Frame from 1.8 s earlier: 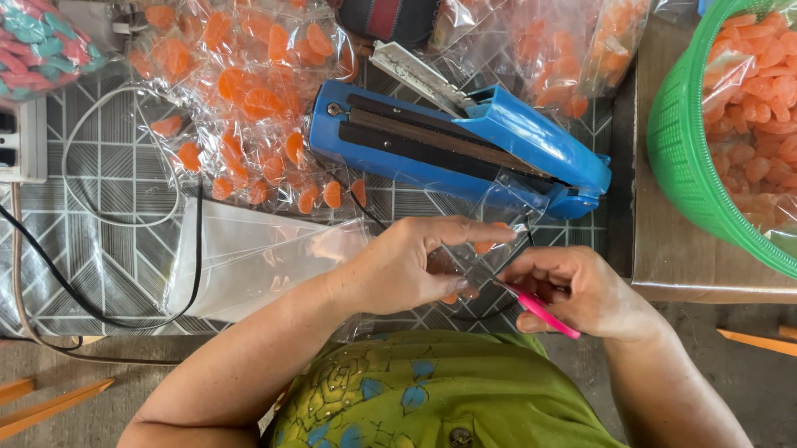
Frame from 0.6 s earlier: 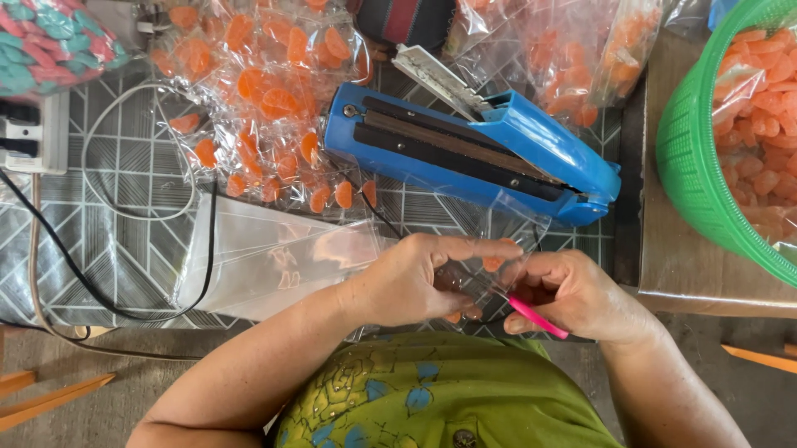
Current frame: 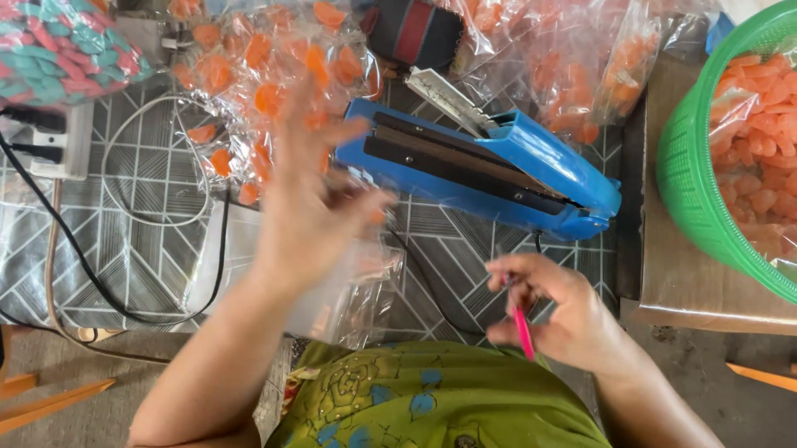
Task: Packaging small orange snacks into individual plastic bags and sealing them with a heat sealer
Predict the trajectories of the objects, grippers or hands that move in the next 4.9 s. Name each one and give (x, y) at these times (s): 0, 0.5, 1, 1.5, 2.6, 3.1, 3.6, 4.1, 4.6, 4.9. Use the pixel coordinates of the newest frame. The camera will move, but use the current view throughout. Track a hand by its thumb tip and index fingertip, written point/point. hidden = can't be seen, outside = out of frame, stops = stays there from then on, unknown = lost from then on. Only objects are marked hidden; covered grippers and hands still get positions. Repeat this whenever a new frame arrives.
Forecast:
pink-handled scissors: (517, 311) (535, 249) (529, 322) (527, 325) (516, 313) (496, 262) (491, 259) (491, 261) (504, 269) (504, 269)
sealed orange candy packet: (367, 209) (481, 242) (474, 253) (482, 269) (421, 218) hidden hidden hidden hidden hidden
sealed orange candy packet: hidden (463, 304) (447, 305) (452, 318) (398, 280) hidden hidden hidden hidden hidden
narrow clear plastic bag: hidden hidden hidden hidden hidden (355, 262) (357, 259) (357, 258) (469, 261) (504, 267)
left hand: (394, 192)/(299, 78) (470, 288)/(501, 265) (455, 294)/(498, 235) (461, 312)/(512, 254) (407, 263)/(447, 199) (333, 246)/(326, 240) (354, 275)/(335, 242) (343, 254)/(334, 226) (471, 291)/(465, 254) (497, 273)/(489, 276)
right hand: (491, 343)/(490, 271) (492, 267)/(530, 224) (516, 372)/(500, 317) (518, 374)/(509, 325) (500, 359)/(498, 297) (504, 281)/(505, 251) (487, 284)/(486, 260) (479, 284)/(481, 264) (480, 253)/(483, 256) (520, 267)/(534, 277)

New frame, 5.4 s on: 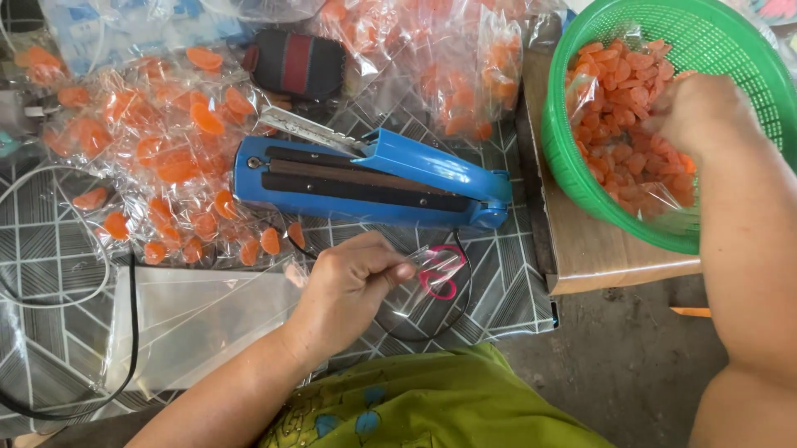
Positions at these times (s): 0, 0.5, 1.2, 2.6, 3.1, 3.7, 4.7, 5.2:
narrow clear plastic bag: (423, 269) (425, 265) (414, 264) (357, 206) (378, 197) (403, 205) stops
orange candy slice: hidden (564, 177) (426, 254) (367, 249) (379, 227) (401, 215) stops
left hand: (410, 268)/(416, 275) (413, 260)/(408, 271) (404, 268)/(415, 248) (374, 259)/(364, 239) (383, 236)/(375, 249) (406, 217)/(404, 231) stops
right hand: (639, 129)/(654, 115) (564, 185)/(563, 179) (449, 284)/(449, 244) (374, 300)/(365, 286) (420, 233)/(405, 215) (368, 122)/(362, 58) (346, 132)/(352, 91) (344, 130)/(356, 94)

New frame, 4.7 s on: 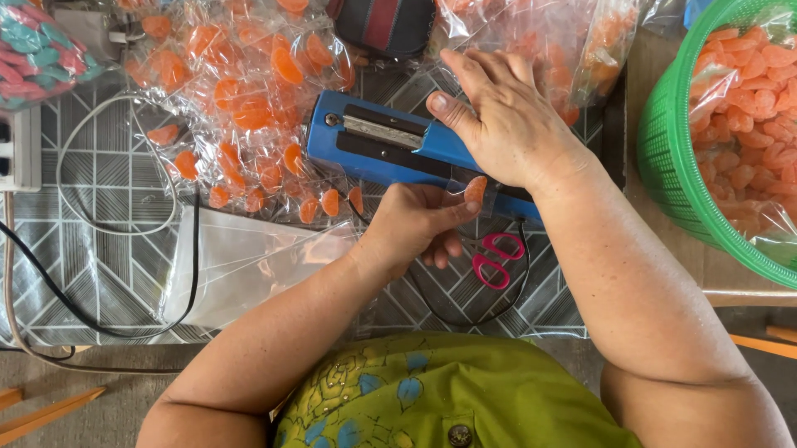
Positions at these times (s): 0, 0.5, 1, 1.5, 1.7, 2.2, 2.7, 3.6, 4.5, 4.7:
narrow clear plastic bag: (476, 184) (476, 183) (476, 182) (475, 185) (477, 184) (476, 173) (470, 169) (477, 180) (468, 190) (467, 189)
orange candy slice: (474, 192) (475, 190) (476, 189) (476, 192) (476, 195) (475, 197) (474, 200) (473, 205) (466, 206) (465, 206)
left hand: (478, 203)/(474, 216) (478, 201)/(470, 220) (477, 194)/(471, 218) (477, 191)/(476, 212) (476, 191)/(479, 208) (469, 198)/(469, 209) (468, 199)/(467, 204) (467, 205)/(471, 219) (459, 207)/(465, 215) (461, 209)/(462, 214)
right hand: (436, 99)/(444, 53) (435, 97)/(448, 58) (434, 96)/(448, 64) (433, 96)/(451, 65) (468, 79)/(467, 56) (511, 215)/(494, 171) (486, 195)/(458, 155) (610, 137)/(588, 153) (441, 91)/(454, 50) (440, 93)/(453, 52)

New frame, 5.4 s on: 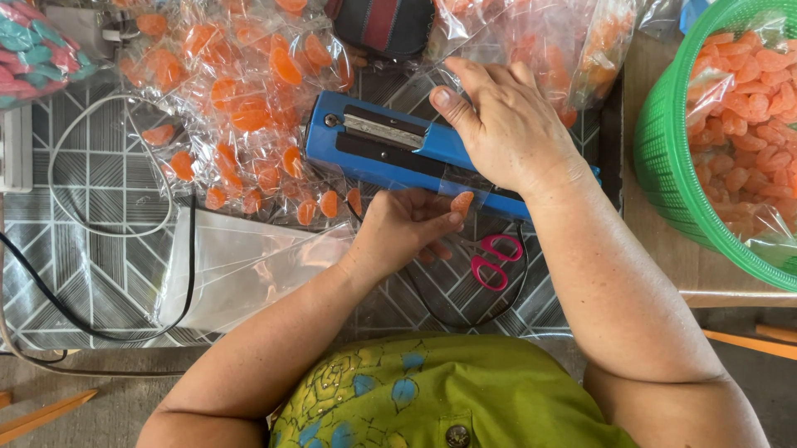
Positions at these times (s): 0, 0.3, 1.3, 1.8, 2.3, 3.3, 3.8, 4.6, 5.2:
narrow clear plastic bag: (463, 189) (463, 190) (467, 175) (473, 184) (477, 183) (476, 191) (476, 191) (480, 180) (473, 180)
orange candy slice: (461, 204) (459, 206) (460, 208) (461, 220) (472, 209) (473, 206) (474, 205) (472, 206) (467, 211)
left hand: (460, 216)/(461, 212) (466, 203)/(463, 215) (455, 211)/(451, 212) (450, 223)/(448, 226) (460, 211)/(462, 226) (471, 221)/(472, 222) (470, 221)/(470, 221) (460, 213)/(465, 220) (457, 213)/(461, 219)
right hand: (439, 91)/(453, 60) (439, 89)/(450, 68) (477, 204)/(462, 149) (496, 206)/(490, 197) (597, 101)/(572, 56) (429, 85)/(441, 61) (431, 87)/(441, 67) (544, 151)/(550, 145) (481, 205)/(467, 151)

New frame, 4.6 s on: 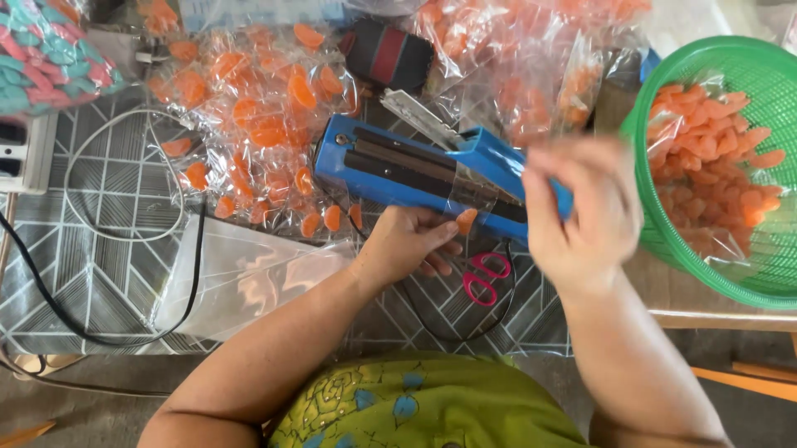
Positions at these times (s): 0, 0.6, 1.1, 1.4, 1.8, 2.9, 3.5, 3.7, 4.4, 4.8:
narrow clear plastic bag: (473, 197) (467, 195) (471, 199) (489, 199) (487, 199) (448, 208) (424, 201) (435, 205) (427, 214) (442, 224)
orange candy slice: (466, 220) (461, 225) (468, 226) (489, 213) (476, 212) hidden (456, 268) (466, 274) (439, 297) (433, 293)
left hand: (455, 226)/(459, 234) (452, 226)/(455, 233) (463, 227)/(463, 240) (475, 222)/(464, 233) (469, 221)/(471, 212) (466, 259)/(465, 257) (454, 254)/(446, 254) (456, 254)/(448, 254) (445, 233)/(451, 222) (451, 233)/(448, 231)
right hand: (532, 161)/(537, 156) (475, 217)/(463, 167) (502, 236)/(496, 186) (503, 232)/(497, 195) (488, 257)/(498, 250) (486, 267)/(500, 212) (494, 239)/(479, 225) (460, 253)/(459, 250) (453, 288)/(455, 252) (440, 285)/(440, 279)

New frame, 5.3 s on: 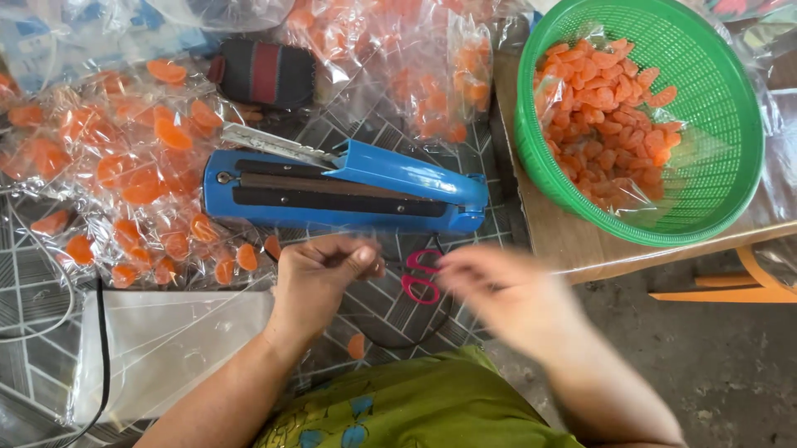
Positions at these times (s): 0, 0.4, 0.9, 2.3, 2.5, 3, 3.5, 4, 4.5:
narrow clear plastic bag: (361, 280) (365, 285) (371, 288) (370, 288) (366, 292) (358, 296) (354, 271) (353, 229) (364, 225)
orange candy slice: (356, 346) (350, 347) (347, 344) (344, 350) (344, 347) (344, 338) (344, 330) (345, 288) (362, 276)
orange candy slice: hidden hidden (475, 239) (381, 269) (379, 280) (366, 287) (358, 292) (358, 240) (365, 219)
left hand: (381, 250)/(379, 247) (395, 268)/(393, 261) (406, 281)/(407, 256) (409, 288)/(407, 247) (410, 291)/(408, 251) (379, 309)/(382, 263) (359, 302)/(365, 284) (365, 251)/(360, 251) (364, 235)/(369, 231)
right hand: (451, 277)/(443, 261) (652, 153)/(652, 130) (479, 245)/(481, 232) (396, 274)/(387, 267) (392, 282)/(382, 272) (385, 290)/(375, 283) (360, 237)/(350, 227) (349, 301)/(356, 208) (347, 105)/(354, 51)

